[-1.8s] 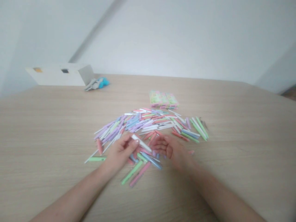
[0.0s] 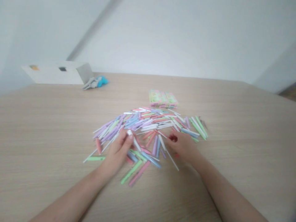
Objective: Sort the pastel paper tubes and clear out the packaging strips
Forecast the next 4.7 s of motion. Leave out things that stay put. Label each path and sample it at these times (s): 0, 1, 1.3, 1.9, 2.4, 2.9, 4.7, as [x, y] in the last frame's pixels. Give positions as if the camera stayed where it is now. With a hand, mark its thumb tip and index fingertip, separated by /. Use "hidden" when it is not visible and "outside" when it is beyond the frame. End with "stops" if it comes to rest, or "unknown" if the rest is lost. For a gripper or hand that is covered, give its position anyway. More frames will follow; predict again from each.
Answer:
white pen barrel: [135, 141] [136, 145] [134, 144] [135, 146] [117, 131] [117, 131] hidden
thin white pen refill: [165, 136] [163, 147] [156, 154] [147, 140] [124, 128] [124, 130] hidden
left hand: [135, 137]/[135, 141] [137, 139]/[140, 147] [138, 140]/[139, 148] [147, 148]/[148, 154] [126, 129]/[125, 137] [126, 128]/[125, 136] unknown
right hand: [168, 138]/[169, 142] [160, 143]/[161, 149] [153, 152]/[154, 155] [145, 143]/[147, 147] [149, 129]/[142, 129] [158, 125]/[153, 126] [150, 122]/[148, 123]

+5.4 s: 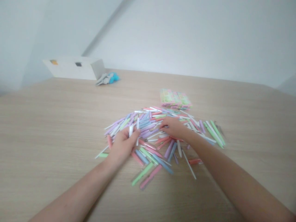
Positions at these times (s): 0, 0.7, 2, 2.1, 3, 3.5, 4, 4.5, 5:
white pen barrel: [131, 131] [143, 146] [146, 154] [146, 154] [147, 155] [147, 152] [150, 156] [154, 157] [155, 156]
thin white pen refill: [138, 131] [153, 144] [162, 151] [162, 151] [162, 154] [168, 144] [168, 144] [164, 150] [164, 148]
left hand: [140, 131]/[139, 137] [155, 150]/[152, 154] [159, 159]/[156, 164] [159, 159]/[156, 164] [160, 160]/[157, 165] [150, 142]/[159, 156] [154, 149]/[160, 160] [158, 155]/[163, 157] [158, 154]/[161, 158]
right hand: [162, 128]/[160, 130] [167, 129]/[166, 127] [175, 143]/[171, 143] [175, 143]/[170, 144] [168, 149]/[165, 152] [183, 136]/[178, 138] [182, 137]/[177, 139] [169, 143]/[164, 145] [174, 142]/[167, 142]

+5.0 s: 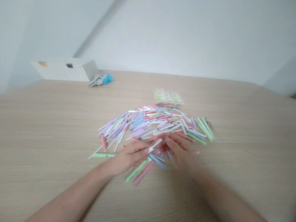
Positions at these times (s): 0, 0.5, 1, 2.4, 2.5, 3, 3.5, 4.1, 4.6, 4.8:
white pen barrel: [148, 152] [147, 152] [147, 151] [137, 143] [137, 144] [139, 143] [142, 146] [143, 146] stops
thin white pen refill: [156, 144] [156, 145] [155, 143] [145, 130] [145, 130] [147, 131] [152, 137] [154, 141] [155, 143] [156, 144]
white tapered pen front section: hidden hidden hidden [172, 145] [172, 145] [171, 142] [173, 134] [178, 133] [176, 137] [173, 140]
left hand: [150, 150]/[154, 154] [151, 150]/[153, 156] [151, 149]/[154, 154] [142, 137]/[145, 137] [142, 138]/[145, 137] [143, 140]/[147, 139] [147, 145]/[150, 146] [148, 147]/[150, 149] [149, 147]/[151, 150] [150, 149]/[153, 150]
right hand: [164, 138]/[158, 138] [162, 138]/[156, 141] [163, 137]/[158, 139] [179, 126]/[176, 130] [175, 131]/[175, 135] [171, 141]/[168, 138] [171, 136]/[173, 139] [175, 135]/[173, 132] [172, 139]/[170, 136] [169, 142]/[165, 140]

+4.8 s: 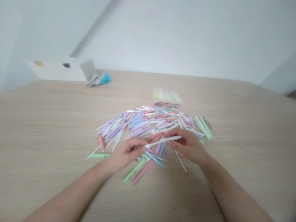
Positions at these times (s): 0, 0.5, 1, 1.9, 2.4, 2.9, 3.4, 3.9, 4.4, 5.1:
white tapered pen front section: [171, 139] [163, 143] [161, 146] [160, 146] [156, 148] [155, 148] [155, 146] [158, 144] stops
left hand: [148, 148]/[151, 150] [149, 150]/[154, 150] [149, 151]/[155, 151] [148, 150]/[155, 148] [146, 151]/[155, 146] [146, 150]/[156, 144] [146, 149]/[151, 146] stops
right hand: [167, 142]/[164, 139] [161, 147]/[158, 143] [157, 149]/[157, 147] [156, 149]/[156, 148] [156, 145]/[161, 157] [155, 147]/[156, 149] [159, 143]/[160, 150] [158, 149]/[155, 142] [160, 142]/[163, 152] [161, 146]/[155, 146]

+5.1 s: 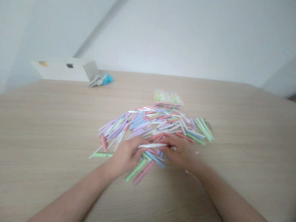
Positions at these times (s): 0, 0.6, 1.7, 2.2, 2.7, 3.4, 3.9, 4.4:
white pen barrel: [145, 146] [146, 145] [146, 139] [143, 139] [145, 139] [149, 138] [189, 113] [204, 126]
white tapered pen front section: [159, 145] [156, 145] [160, 140] [159, 140] [159, 140] [161, 140] [196, 122] [202, 127]
left hand: [146, 147]/[150, 148] [147, 148]/[153, 144] [138, 135]/[139, 142] [136, 130]/[135, 142] [139, 134]/[136, 142] [141, 135]/[141, 133] [140, 140]/[138, 130] [141, 141]/[139, 134]
right hand: [162, 147]/[157, 146] [161, 142]/[166, 155] [165, 140]/[168, 151] [165, 140]/[170, 152] [164, 139]/[168, 150] [165, 141]/[161, 146] [199, 125]/[197, 129] [212, 136]/[211, 135]

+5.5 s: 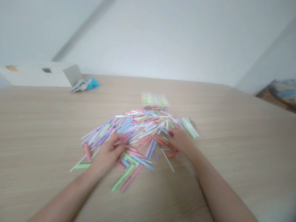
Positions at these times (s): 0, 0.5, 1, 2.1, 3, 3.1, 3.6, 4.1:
left hand: [127, 146]/[127, 142] [127, 146]/[127, 142] [127, 146]/[127, 142] [134, 156]/[143, 150] outside/[208, 215] outside/[207, 213] [194, 212]/[191, 210] [183, 197]/[180, 200]
right hand: [169, 135]/[168, 136] [162, 137]/[167, 138] [162, 135]/[168, 139] [163, 130]/[169, 136] [169, 126]/[172, 132] [170, 126]/[172, 132] [168, 127]/[170, 133] [167, 127]/[164, 131]

